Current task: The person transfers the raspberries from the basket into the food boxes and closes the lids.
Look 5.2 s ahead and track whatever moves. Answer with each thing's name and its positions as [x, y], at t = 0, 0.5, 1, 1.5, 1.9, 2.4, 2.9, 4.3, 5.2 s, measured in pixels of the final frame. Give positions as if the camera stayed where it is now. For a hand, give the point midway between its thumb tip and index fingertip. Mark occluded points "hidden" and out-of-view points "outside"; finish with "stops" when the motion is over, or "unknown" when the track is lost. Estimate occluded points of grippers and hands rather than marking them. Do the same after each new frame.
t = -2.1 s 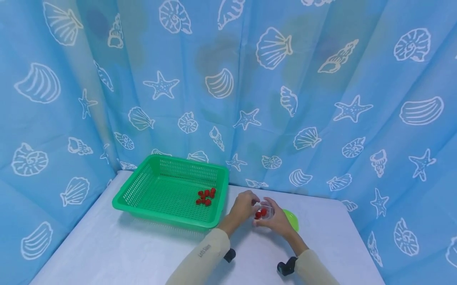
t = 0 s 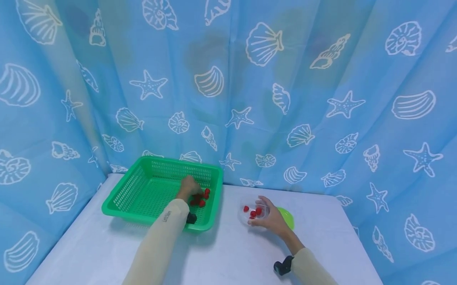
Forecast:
red raspberry: hidden hidden [204, 189] [208, 179] [212, 172] [221, 170] [236, 176] [253, 203] [254, 205]
left hand: [206, 191] [208, 191] [210, 183] [213, 175] [217, 170] [224, 167] [239, 173] [256, 200] [256, 201]

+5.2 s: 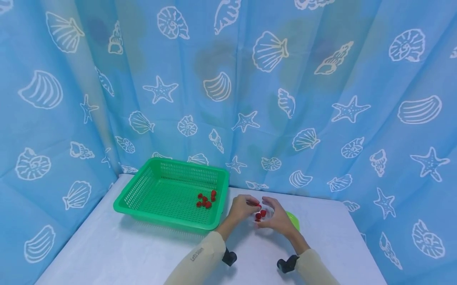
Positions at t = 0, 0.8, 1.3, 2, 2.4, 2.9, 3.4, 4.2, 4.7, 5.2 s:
red raspberry: [200, 196] [200, 196] [200, 196] [200, 196] [200, 196] [200, 196] [200, 196] [202, 196] [206, 190] [211, 182]
left hand: [262, 203] [263, 209] [263, 212] [249, 184] [221, 174] [203, 183] [206, 190] [207, 193] [212, 186] [216, 175]

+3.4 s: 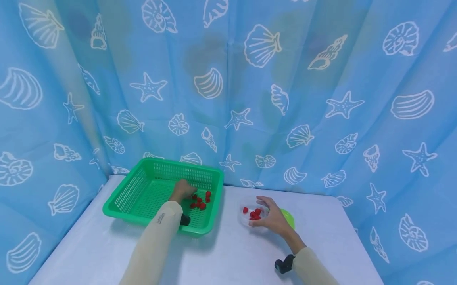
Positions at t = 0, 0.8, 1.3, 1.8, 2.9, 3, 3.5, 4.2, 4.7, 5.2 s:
red raspberry: [195, 196] [196, 196] [200, 189] [204, 181] [228, 175] [232, 174] [242, 186] [248, 203] [246, 206] [247, 209]
left hand: [199, 189] [201, 193] [206, 185] [210, 174] [232, 169] [236, 171] [248, 184] [253, 199] [252, 202] [253, 206]

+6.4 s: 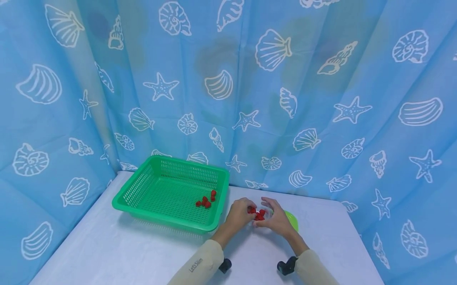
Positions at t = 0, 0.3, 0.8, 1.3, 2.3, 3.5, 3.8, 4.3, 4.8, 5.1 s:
red raspberry: [214, 193] [214, 193] [214, 193] [214, 193] [214, 193] [215, 193] [215, 191] [215, 185] [223, 173] [229, 167]
left hand: [259, 209] [258, 209] [260, 200] [244, 168] [216, 180] [220, 193] [220, 188] [220, 179] [229, 168] [235, 166]

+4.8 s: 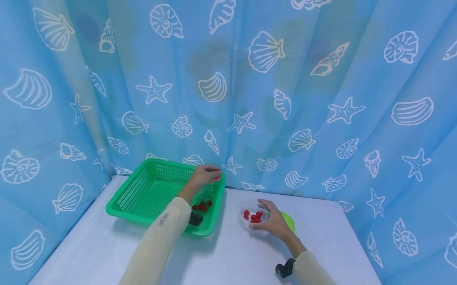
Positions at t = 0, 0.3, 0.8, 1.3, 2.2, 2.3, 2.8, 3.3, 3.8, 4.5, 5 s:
red raspberry: [218, 175] [224, 169] [234, 172] [248, 189] [252, 207] [251, 208] [251, 212] stops
left hand: [224, 170] [231, 168] [241, 171] [254, 187] [257, 204] [256, 205] [256, 208] stops

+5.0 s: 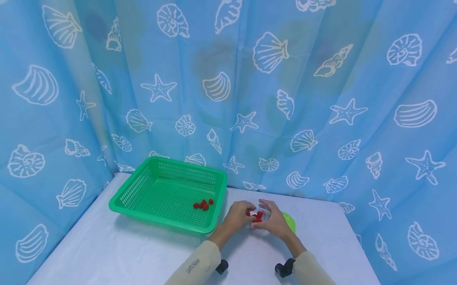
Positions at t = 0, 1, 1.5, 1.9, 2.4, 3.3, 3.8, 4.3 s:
left hand: [258, 211] [228, 164] [207, 175] [212, 186] [217, 198] [217, 200] [217, 200] [219, 195]

